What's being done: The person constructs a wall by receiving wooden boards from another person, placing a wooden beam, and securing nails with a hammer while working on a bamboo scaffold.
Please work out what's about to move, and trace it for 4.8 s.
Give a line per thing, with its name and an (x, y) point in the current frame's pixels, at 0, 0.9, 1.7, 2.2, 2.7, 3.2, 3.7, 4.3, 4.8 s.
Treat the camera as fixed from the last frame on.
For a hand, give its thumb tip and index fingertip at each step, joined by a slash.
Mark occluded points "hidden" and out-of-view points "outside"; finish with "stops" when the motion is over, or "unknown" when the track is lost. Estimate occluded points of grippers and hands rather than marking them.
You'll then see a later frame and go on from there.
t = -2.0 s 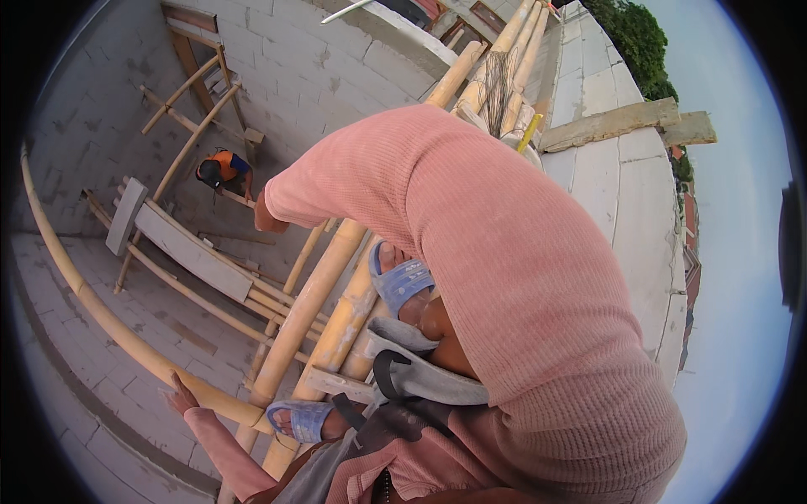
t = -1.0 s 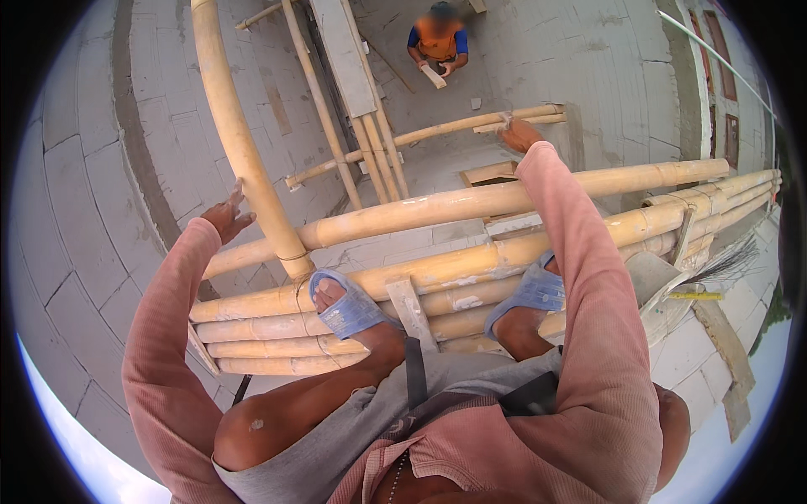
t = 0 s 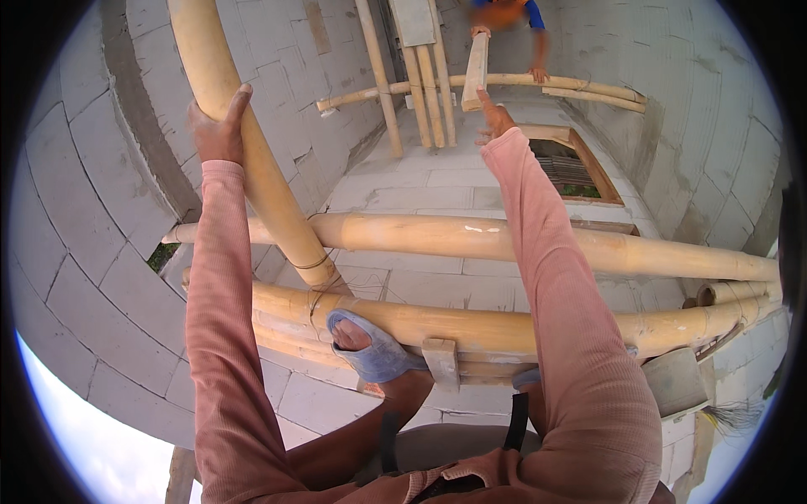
wooden board: (475, 72) (567, 89) hidden hidden hidden hidden hidden (193, 446) (217, 412)
left hand: (248, 87)/(215, 95) (264, 71)/(213, 74) unknown
right hand: (478, 87)/(489, 105) (618, 110)/(641, 105) unknown

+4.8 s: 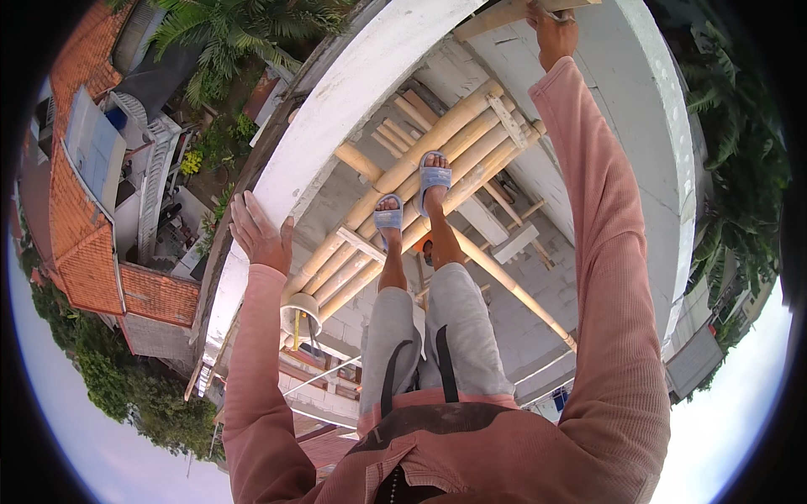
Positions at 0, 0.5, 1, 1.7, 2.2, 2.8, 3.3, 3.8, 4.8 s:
wooden board: (508, 13) (504, 10) (498, 12) (480, 24) (498, 14) (473, 43) (546, 140) (556, 105) (577, 123)
left hand: (290, 218)/(248, 194) (291, 221)/(245, 198) (290, 221)/(244, 199) (289, 221)/(243, 199) (291, 219)/(245, 200) (258, 218)/(229, 216) (265, 199)/(248, 198) (270, 202)/(247, 203) (270, 199)/(261, 194)
right hand: (538, 1)/(543, 1) outside outside/(539, 0) outside/(545, 0) outside (530, 4)/outside (626, 119)/(635, 99) (613, 78)/(616, 69) (660, 125)/(658, 115)

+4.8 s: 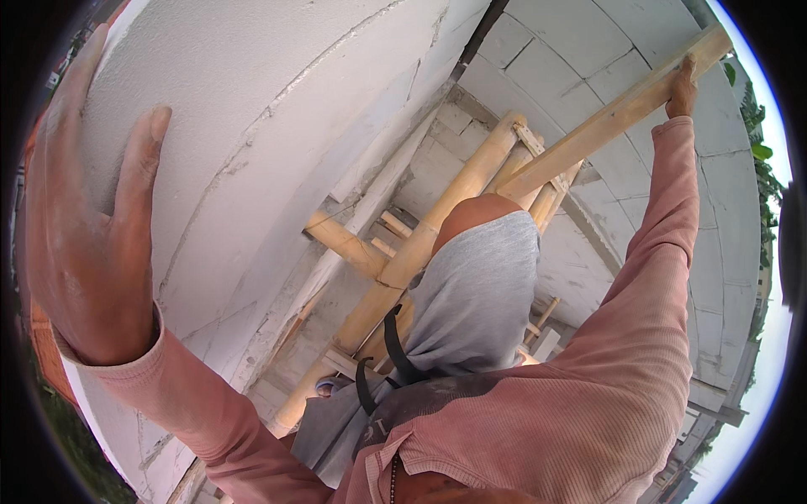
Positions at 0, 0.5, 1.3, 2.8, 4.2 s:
white bucket: (274, 483) (274, 483) (293, 469) (313, 455) (313, 455)
yellow-handled hammer: (268, 500) (268, 500) (268, 500) (219, 484) (207, 435)
left hand: (128, 133)/(110, 64) (206, 487)/(204, 481) (325, 460)/(326, 454) (307, 421)/(304, 420) (316, 421)/(308, 417)
right hand: (690, 54)/(676, 64) (616, 15)/(608, 22) (261, 382)/(265, 369) (224, 450)/(231, 446) (230, 394)/(236, 391)

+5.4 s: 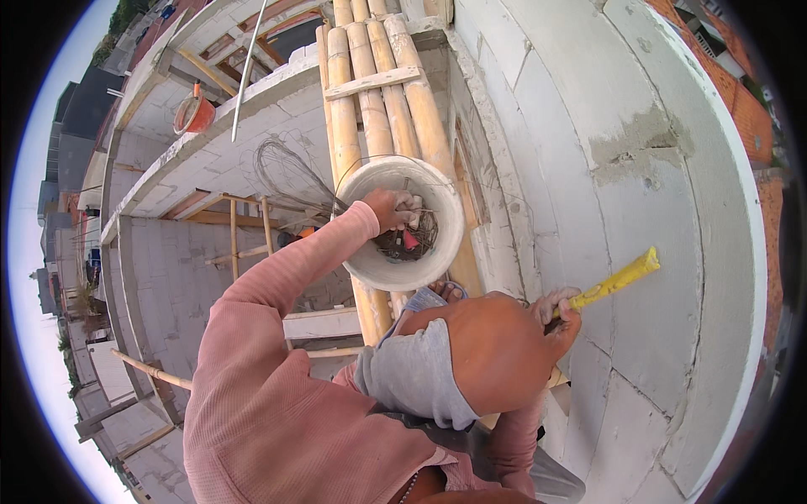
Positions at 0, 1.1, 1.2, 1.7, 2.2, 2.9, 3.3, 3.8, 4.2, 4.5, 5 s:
yellow-handled hammer: (590, 296) (548, 129) (546, 145) (583, 253) (588, 288) (584, 292) (573, 287) (571, 280) (580, 288) stops
bundle of tie wire: (309, 183) (309, 183) (309, 183) (309, 183) (309, 183) (309, 183) (309, 183) (308, 196) (348, 202) (324, 166) (345, 172)
left hand: (411, 220)/(411, 214) (413, 230)/(414, 222) (410, 225)/(410, 216) (411, 217)/(406, 217) (413, 237)/(413, 230) (410, 227)/(412, 220) (405, 226)/(407, 222) (372, 243)/(384, 236) (381, 216)/(394, 209) (375, 206)/(394, 198) (373, 251)/(380, 245)
right hand: (564, 301)/(558, 305) (504, 124)/(483, 55) (507, 149)/(494, 88) (550, 247)/(558, 218) (553, 292)/(565, 269) (552, 291)/(561, 270) (537, 289)/(545, 273) (537, 286)/(540, 272) (549, 286)/(552, 272) stops

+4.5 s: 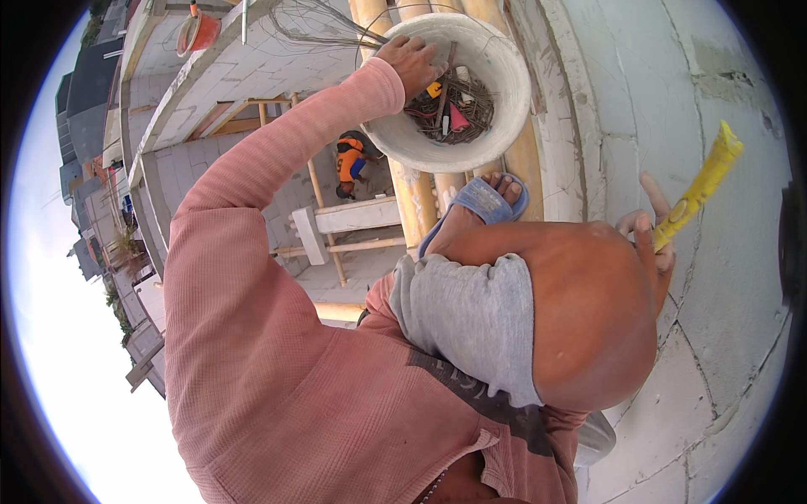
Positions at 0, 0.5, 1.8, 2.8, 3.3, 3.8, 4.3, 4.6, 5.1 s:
bundle of tie wire: (347, 31) (384, 35) stops
handful of nails: hidden hidden hidden (432, 95) (433, 110) (425, 113) (417, 115) (413, 117) (439, 93)
left hand: (417, 75)/(441, 65) (416, 129)/(424, 121) (420, 119)/(432, 119) (435, 99)/(435, 93) (433, 93)/(433, 92) (433, 102)/(427, 105) (420, 119)/(417, 116) (415, 114)/(411, 113) (445, 98)/(444, 111)
right hand: (646, 206)/(640, 183) (647, 206)/(641, 183) (651, 210)/(647, 187) (650, 207)/(640, 184) (660, 207)/(630, 184) (660, 206)/(632, 185) (667, 209)/(637, 188) stops

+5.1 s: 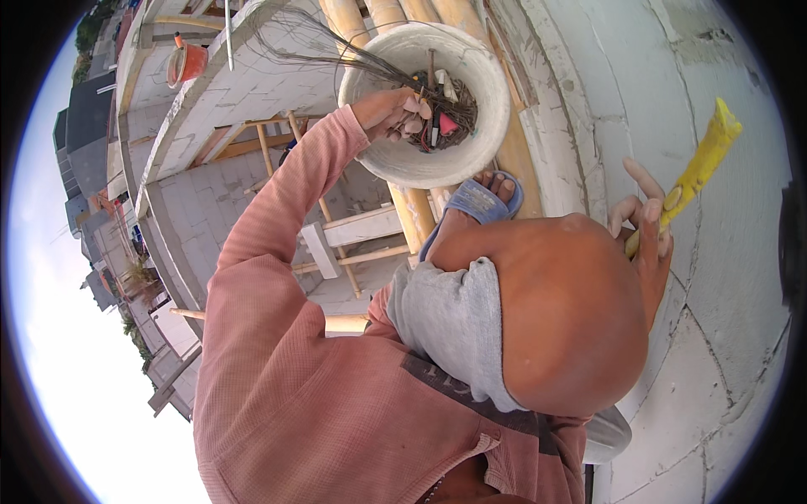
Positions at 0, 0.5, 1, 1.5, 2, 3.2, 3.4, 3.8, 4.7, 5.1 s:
wooden board: hidden hidden hidden hidden outside (514, 490) (558, 483) (585, 453) (592, 472) (593, 458)
yellow-handled hammer: (676, 199) (684, 211) (683, 214) (703, 264) outside outside outside (570, 472) (575, 464) (580, 463)
handful of nails: (417, 101) (468, 129) (465, 117) (449, 104) outside (599, 410) (594, 419) (600, 445) (593, 483) (596, 477)
left hand: (424, 105)/(424, 118) (457, 135)/(468, 127) (471, 114)/(474, 109) (441, 86)/(451, 90) unknown
right hand: (658, 191)/(630, 169) (668, 200)/(636, 178) (670, 205)/(641, 181) (701, 257)/(663, 212) outside outside outside (585, 471)/(582, 468) (585, 461)/(579, 462) (588, 457)/(583, 453)

